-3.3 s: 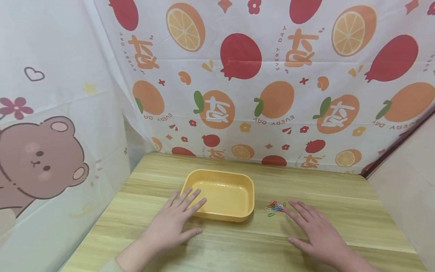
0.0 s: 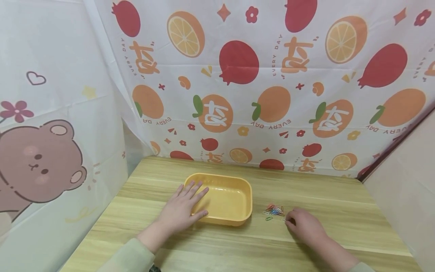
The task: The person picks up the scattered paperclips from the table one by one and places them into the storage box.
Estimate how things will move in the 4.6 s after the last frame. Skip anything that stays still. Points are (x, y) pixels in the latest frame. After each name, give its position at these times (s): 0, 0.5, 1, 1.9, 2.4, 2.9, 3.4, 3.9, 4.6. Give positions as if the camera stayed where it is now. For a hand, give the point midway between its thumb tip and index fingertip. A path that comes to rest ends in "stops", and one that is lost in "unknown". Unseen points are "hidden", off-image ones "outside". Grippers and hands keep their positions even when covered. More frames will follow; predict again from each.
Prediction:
pale paperclip: hidden hidden hidden (284, 217) (279, 212) (271, 206) (264, 199) (255, 194) (240, 192)
right hand: (276, 225) (276, 224) (275, 223) (274, 219) (268, 214) (260, 208) (253, 201) (244, 197) (229, 195)

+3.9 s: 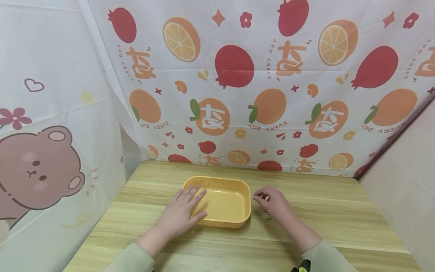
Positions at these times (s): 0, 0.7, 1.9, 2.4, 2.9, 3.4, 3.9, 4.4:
pale paperclip: (254, 196) (238, 194) (223, 206) hidden hidden hidden hidden (222, 209)
right hand: (242, 198) (227, 197) (212, 209) (212, 212) (211, 211) (209, 206) (209, 199) (214, 194)

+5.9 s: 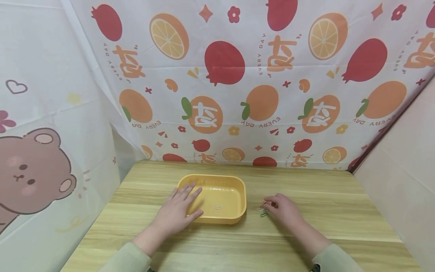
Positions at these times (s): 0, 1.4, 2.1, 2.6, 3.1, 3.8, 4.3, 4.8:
right hand: (252, 204) (264, 209) stops

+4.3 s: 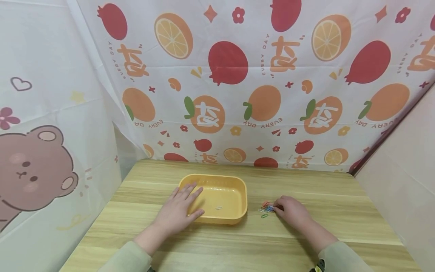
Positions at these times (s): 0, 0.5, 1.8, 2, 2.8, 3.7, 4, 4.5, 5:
white paperclip: (273, 207) (275, 207) (273, 204) (272, 202) (264, 197) (243, 188) (234, 190) (220, 193) (217, 199)
right hand: (262, 211) (264, 211) (263, 207) (262, 206) (254, 199) (231, 191) (223, 192) (210, 195) (206, 202)

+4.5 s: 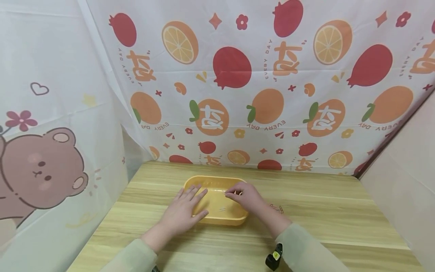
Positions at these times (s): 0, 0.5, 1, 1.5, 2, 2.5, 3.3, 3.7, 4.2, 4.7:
white paperclip: (224, 193) (221, 200) (222, 205) stops
right hand: (214, 196) (210, 203) (212, 206) (213, 206) (210, 205) (211, 204) (234, 201) (252, 207) (265, 212) (263, 214)

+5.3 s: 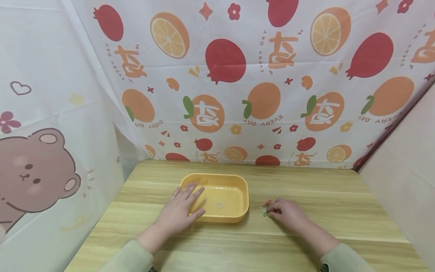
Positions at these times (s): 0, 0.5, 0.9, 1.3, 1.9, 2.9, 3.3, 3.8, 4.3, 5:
green paperclip: (266, 215) (266, 215) (265, 215) (264, 214) (265, 215) (265, 214) (266, 215) (267, 211) (265, 206) (257, 196)
right hand: (256, 215) (256, 215) (254, 216) (254, 217) (255, 218) (255, 218) (255, 218) (256, 214) (255, 208) (246, 198)

